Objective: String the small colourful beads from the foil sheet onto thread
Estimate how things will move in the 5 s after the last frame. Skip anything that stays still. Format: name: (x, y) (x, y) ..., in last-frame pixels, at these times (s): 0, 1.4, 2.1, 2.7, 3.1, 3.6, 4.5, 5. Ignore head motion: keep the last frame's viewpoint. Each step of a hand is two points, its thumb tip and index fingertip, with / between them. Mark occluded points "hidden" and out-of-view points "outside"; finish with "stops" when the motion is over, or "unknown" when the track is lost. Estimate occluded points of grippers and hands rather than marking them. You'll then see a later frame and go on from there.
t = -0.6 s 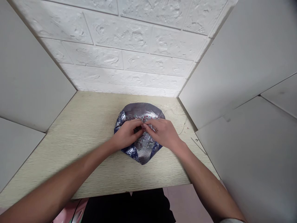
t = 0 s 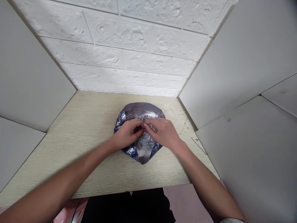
left hand: (143, 129)/(143, 132) (144, 129)/(143, 133) (143, 130)/(143, 133) (143, 129)/(144, 132) (144, 130)/(144, 132) (146, 130)/(147, 133) (145, 125)/(146, 126) (146, 126)/(144, 123)
right hand: (146, 125)/(146, 127) (146, 125)/(146, 127) (146, 125)/(146, 127) (146, 125)/(146, 126) (146, 125)/(146, 127) (147, 125)/(146, 126) (151, 123)/(150, 126) (151, 128)/(153, 132)

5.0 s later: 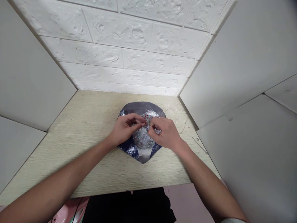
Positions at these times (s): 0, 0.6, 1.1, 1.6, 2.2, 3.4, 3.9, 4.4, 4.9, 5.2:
left hand: (147, 125)/(145, 122) (146, 127)/(146, 125) (146, 125)/(147, 127) (143, 127)/(147, 128) (140, 129)/(138, 127) (143, 131)/(137, 134) (143, 140)/(143, 142) (143, 137)/(146, 135) (145, 133)/(146, 130) (144, 131)/(143, 131)

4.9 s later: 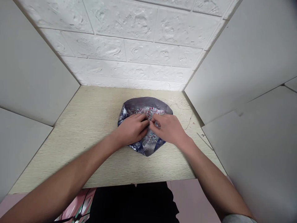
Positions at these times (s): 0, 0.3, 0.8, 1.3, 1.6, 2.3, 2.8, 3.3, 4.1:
thin beading thread with needle: (149, 121) (150, 121) (150, 121) (150, 121) (150, 121) (152, 118) (152, 116) (152, 118) (152, 120)
left hand: (148, 129)/(149, 126) (146, 126)/(146, 126) (134, 116)/(131, 116) (133, 119)/(135, 117) (137, 118)/(143, 112) (136, 115)/(134, 117) (147, 117)/(149, 117) (147, 120)/(152, 118) (148, 122)/(154, 121)

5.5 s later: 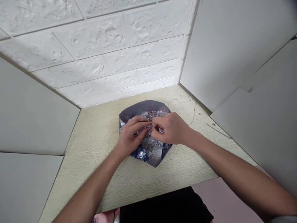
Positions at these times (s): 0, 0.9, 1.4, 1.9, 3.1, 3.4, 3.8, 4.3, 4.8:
left hand: (148, 128)/(153, 125) (147, 128)/(155, 125) (148, 128)/(154, 124) (146, 126)/(147, 125) (145, 127)/(146, 127) (145, 127)/(146, 128) (146, 129)/(148, 128) (147, 130)/(151, 127) (147, 130)/(148, 131)

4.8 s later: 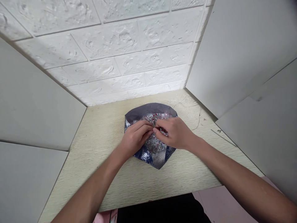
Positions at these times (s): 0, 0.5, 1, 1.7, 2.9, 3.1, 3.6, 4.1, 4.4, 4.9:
thin beading thread with needle: (154, 128) (150, 125) (155, 125) (149, 123) (155, 121) stops
left hand: (152, 131)/(154, 132) (135, 118)/(134, 122) (87, 111)/(88, 112) (146, 126)/(147, 127) (145, 127)/(145, 128) (147, 126)/(148, 124) (144, 124)/(146, 122) (149, 132)/(153, 129) (145, 128)/(147, 127) (144, 125)/(145, 127)
right hand: (156, 130)/(160, 133) (155, 127)/(156, 128) (159, 125)/(160, 129) (154, 129)/(148, 125) (156, 124)/(158, 127) stops

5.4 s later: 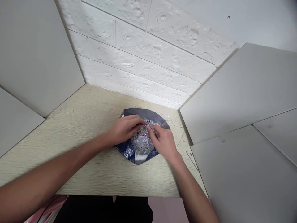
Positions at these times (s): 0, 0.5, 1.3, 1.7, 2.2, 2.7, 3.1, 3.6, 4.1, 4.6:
thin beading thread with needle: (149, 127) (148, 127) (146, 128) (145, 131) (144, 131) (143, 131) (143, 132) (143, 133) (144, 133) (148, 125)
left hand: (141, 125)/(144, 126) (136, 126)/(138, 127) (138, 130)/(137, 131) unknown
right hand: (150, 129)/(149, 134) (149, 129)/(149, 134) (147, 130)/(148, 135) (147, 132)/(149, 138) (146, 133)/(148, 138) (146, 133)/(148, 139) (145, 133)/(148, 139) (145, 135)/(148, 140) (145, 135)/(148, 140) (152, 127)/(148, 128)

